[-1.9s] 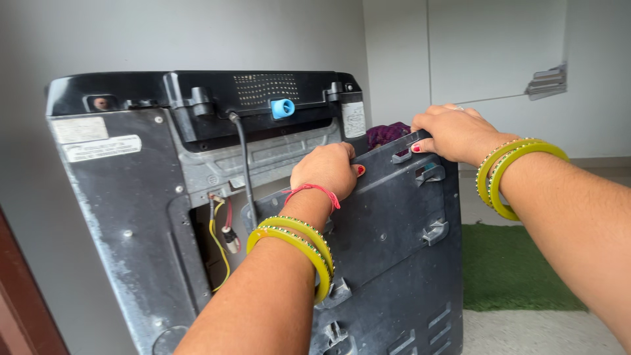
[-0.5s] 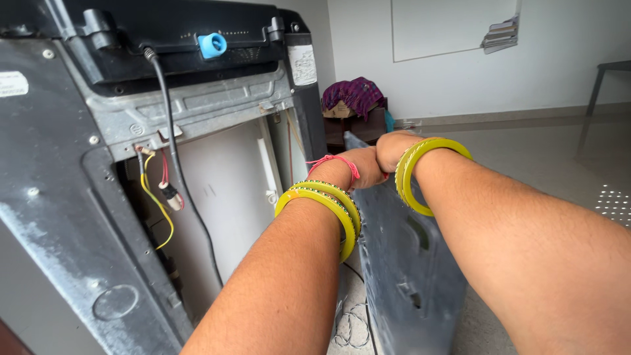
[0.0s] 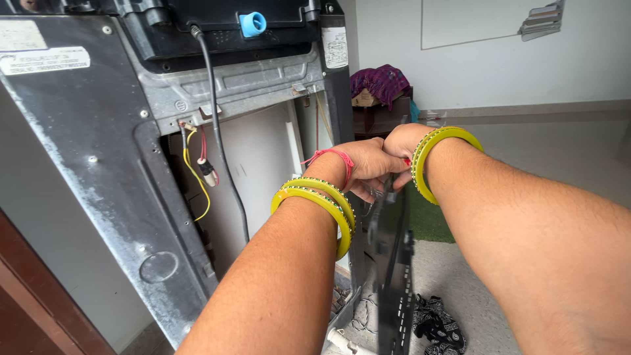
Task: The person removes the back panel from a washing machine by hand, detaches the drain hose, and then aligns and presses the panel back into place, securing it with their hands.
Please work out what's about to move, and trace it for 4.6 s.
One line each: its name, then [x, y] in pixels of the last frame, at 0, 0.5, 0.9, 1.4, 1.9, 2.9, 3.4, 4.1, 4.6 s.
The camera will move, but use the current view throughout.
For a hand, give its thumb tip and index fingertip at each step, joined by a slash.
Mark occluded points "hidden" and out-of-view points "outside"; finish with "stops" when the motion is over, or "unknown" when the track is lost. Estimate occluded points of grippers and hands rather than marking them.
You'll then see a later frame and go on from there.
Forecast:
dark grey back panel: [392, 271] [363, 263] [366, 255] [328, 233] [300, 224] [275, 232] [287, 220] [276, 221] [266, 224]
dark grey power cord: [225, 163] [225, 163] [225, 163] [166, 166] [141, 193] outside stops
left hand: [414, 168]/[401, 159] [335, 185]/[349, 169] [325, 160]/[325, 167] [238, 140]/[240, 161] [200, 258]/[211, 232] [220, 258]/[207, 250] [234, 284]/[223, 277] [220, 285]/[224, 284] [223, 296]/[226, 296]
right hand: [394, 159]/[403, 158] [375, 187]/[357, 146] [361, 185]/[356, 150] [332, 151]/[332, 121] [305, 124]/[308, 84] [264, 145]/[271, 88] [265, 238]/[291, 185] [272, 252]/[310, 213] [263, 249]/[292, 203]

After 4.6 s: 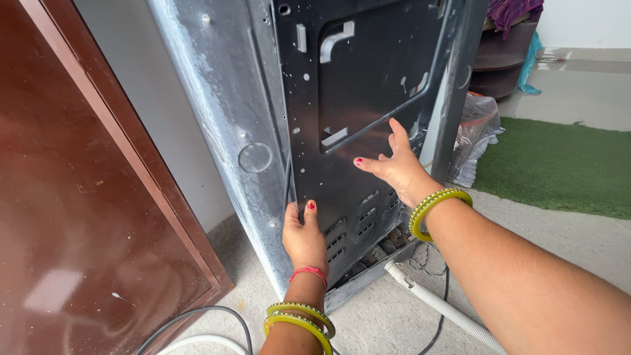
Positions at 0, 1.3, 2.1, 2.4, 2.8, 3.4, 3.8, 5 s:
left hand: [311, 203]/[312, 205] [303, 193]/[306, 195] [300, 191]/[304, 191] [302, 193]/[307, 195] [305, 194]/[308, 194] stops
right hand: [358, 164]/[393, 121] [361, 172]/[392, 120] [365, 176]/[392, 124] stops

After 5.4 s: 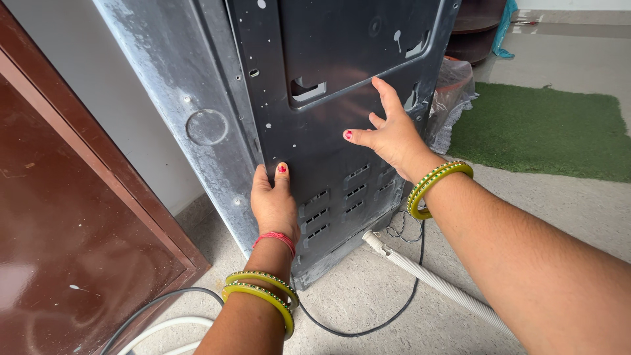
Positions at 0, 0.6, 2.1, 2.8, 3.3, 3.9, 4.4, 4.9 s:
dark grey back panel: [353, 96] [353, 93] [352, 101] [362, 106] [371, 104] [361, 110] [355, 108] [338, 120]
dark grey power cord: [360, 334] [360, 334] [360, 334] [360, 334] [282, 154] [239, 171] [272, 204] [272, 204]
left hand: [281, 164]/[287, 165] [283, 172]/[288, 169] [288, 189]/[295, 191] [318, 209]/[312, 190] [317, 237]/[306, 187] [304, 226]/[277, 210] [304, 232]/[292, 236] [299, 244]/[288, 246]
right hand: [347, 138]/[373, 77] [346, 149]/[371, 93] [343, 171]/[376, 166] [363, 172]/[367, 178] [365, 166]/[368, 175] [366, 162]/[370, 178] [372, 165]/[371, 175] [377, 171]/[377, 174]

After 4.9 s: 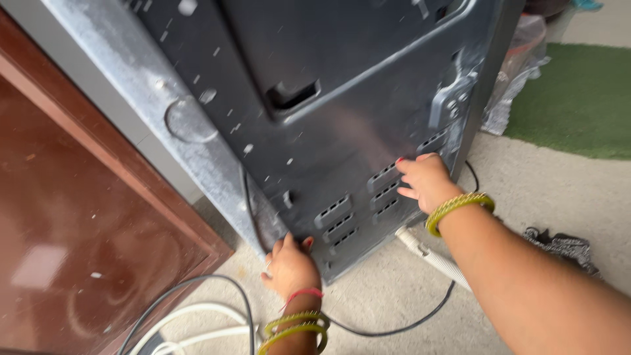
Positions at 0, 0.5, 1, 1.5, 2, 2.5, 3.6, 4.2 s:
dark grey back panel: [355, 99] [345, 100] [346, 101] [357, 99] [352, 91] [352, 95] [358, 104] [343, 95]
left hand: [309, 240]/[298, 240] [307, 235]/[295, 242] [309, 237]/[299, 243] [306, 228]/[299, 238] [308, 224]/[302, 234] [311, 224]/[303, 236] [307, 224]/[301, 231] [302, 227]/[294, 237]
right hand: [401, 158]/[402, 162] [380, 188]/[380, 172] [391, 177]/[387, 194] [392, 174]/[388, 186] [401, 162]/[395, 185] [398, 165]/[394, 187] [393, 172]/[396, 186] [392, 149]/[405, 168]

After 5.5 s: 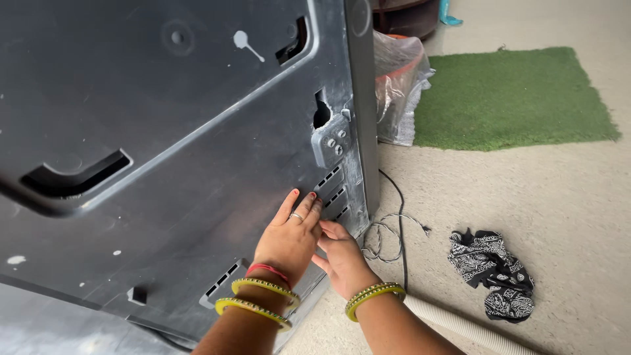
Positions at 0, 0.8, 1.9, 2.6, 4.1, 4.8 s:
dark grey back panel: [202, 158] [209, 153] [206, 153] [208, 134] [195, 148] [194, 150]
left hand: [306, 240]/[314, 216] [294, 243]/[311, 223] [288, 248]/[304, 234] [282, 234]/[302, 223] [291, 229]/[298, 222] [293, 231]/[296, 223]
right hand: [319, 238]/[317, 222] [337, 217]/[358, 209] [336, 213]/[337, 216] [327, 242]/[327, 251] [328, 237]/[323, 249] [322, 235]/[326, 247]

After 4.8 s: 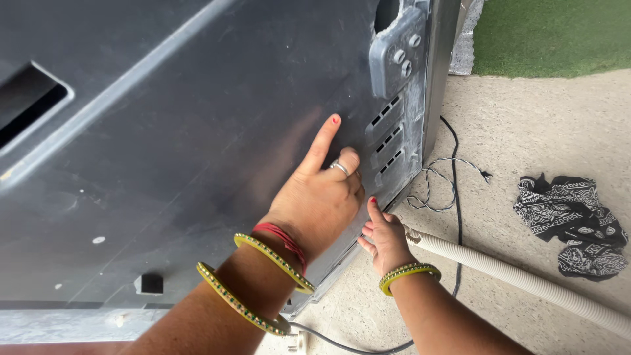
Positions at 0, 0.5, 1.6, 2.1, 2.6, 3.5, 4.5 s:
dark grey back panel: [202, 99] [210, 94] [236, 72] [226, 78] [216, 86] [227, 72] [241, 61]
left hand: [338, 201]/[341, 190] [346, 207]/[349, 194] [355, 214]/[377, 178] [352, 190]/[385, 151] [348, 162]/[376, 122] [390, 139]/[401, 106] [388, 132]/[411, 108]
right hand: [370, 200]/[374, 213] [375, 201]/[378, 210] [422, 154]/[430, 163] [425, 159]/[420, 168] [408, 149]/[401, 159] [418, 147]/[412, 149] [429, 137]/[424, 145]

